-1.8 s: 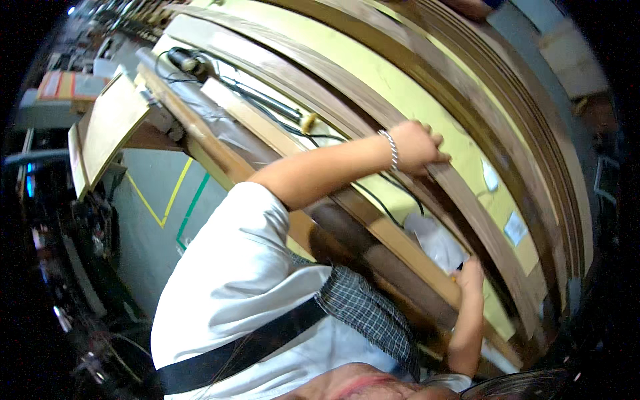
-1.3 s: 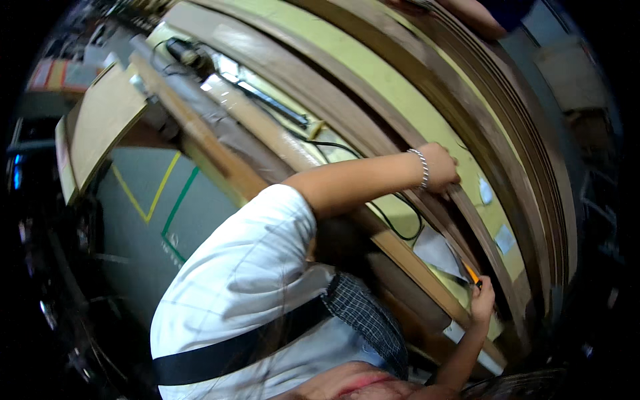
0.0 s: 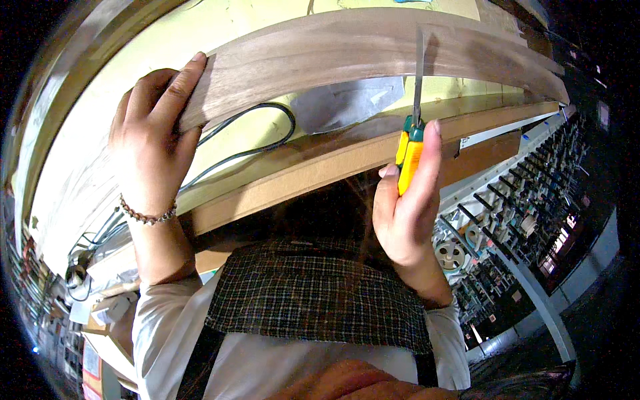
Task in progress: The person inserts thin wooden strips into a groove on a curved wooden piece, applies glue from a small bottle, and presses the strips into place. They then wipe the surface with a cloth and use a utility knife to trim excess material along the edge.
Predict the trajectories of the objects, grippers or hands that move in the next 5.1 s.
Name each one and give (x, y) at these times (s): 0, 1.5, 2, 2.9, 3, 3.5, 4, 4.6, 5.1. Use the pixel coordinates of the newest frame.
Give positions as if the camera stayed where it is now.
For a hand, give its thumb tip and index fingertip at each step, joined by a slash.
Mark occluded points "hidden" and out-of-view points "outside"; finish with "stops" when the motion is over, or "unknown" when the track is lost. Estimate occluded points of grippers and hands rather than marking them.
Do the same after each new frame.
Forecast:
yellow and green utility knife: (413, 130) (380, 115) (352, 119) (390, 107) (384, 106) (377, 109) (384, 108) (346, 125) (374, 112)
long veneered wooden piece: (320, 48) hidden (311, 52) (308, 49) (307, 50) (306, 51) (304, 51) (307, 54) (308, 57)
right hand: (396, 168)/(426, 123) (367, 156)/(392, 102) (350, 159)/(370, 102) (376, 143)/(408, 93) (370, 145)/(397, 92) (367, 148)/(392, 95) (367, 147)/(394, 96) (333, 163)/(361, 109) (360, 149)/(387, 101)

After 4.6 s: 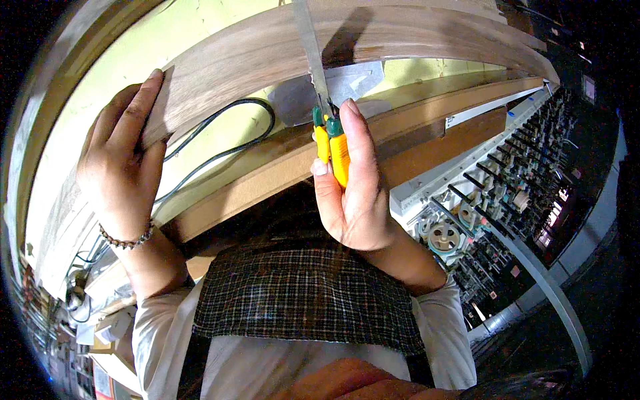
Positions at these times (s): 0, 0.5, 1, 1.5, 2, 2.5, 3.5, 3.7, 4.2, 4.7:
yellow and green utility knife: (328, 122) (357, 105) (371, 105) (352, 108) (376, 102) (479, 34) (451, 26) (452, 28) (450, 23) outside
long veneered wooden piece: (280, 50) (281, 52) (280, 53) (284, 52) (284, 53) (274, 27) (252, 55) (252, 59) (248, 57) (207, 100)
left hand: (144, 134)/(158, 71) (143, 136)/(157, 79) (142, 140)/(155, 82) (140, 138)/(153, 82) (140, 141)/(153, 84) (158, 101)/(157, 70) (214, 92)/(247, 61) (224, 96)/(246, 64) (230, 68)/(236, 39) (164, 134)/(147, 115)
right hand: (318, 164)/(343, 103) (345, 145)/(370, 92) (353, 142)/(383, 90) (348, 142)/(376, 88) (356, 140)/(397, 87) (463, 40)/(470, 23) (442, 20)/(446, 11) (443, 20)/(450, 9) (442, 15)/(445, 7) (515, 4)/outside

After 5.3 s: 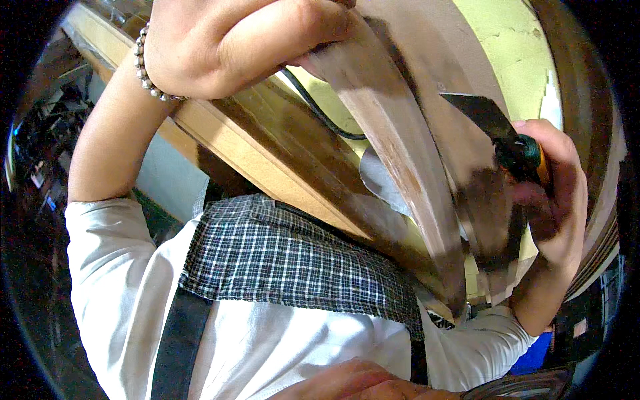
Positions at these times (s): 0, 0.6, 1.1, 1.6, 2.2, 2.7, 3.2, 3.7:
yellow and green utility knife: (517, 153) (505, 152) (480, 147) (448, 164) (431, 155) (444, 172) (447, 179) hidden
long veneered wooden piece: (370, 95) (363, 85) (384, 60) (397, 57) (388, 66) (400, 78) (397, 77) (392, 80)
left hand: (340, 22)/(347, 8) (356, 18)/(361, 3) outside (401, 2)/outside (401, 18)/(409, 0) (401, 29)/(415, 9) (392, 24)/(405, 2) (369, 23)/(383, 3)
right hand: (505, 182)/(510, 116) (498, 185)/(501, 129) (482, 144)/(469, 114) (480, 190)/(476, 138) (475, 183)/(469, 134) (475, 185)/(462, 140) (477, 185)/(464, 148) (478, 189)/(461, 147)

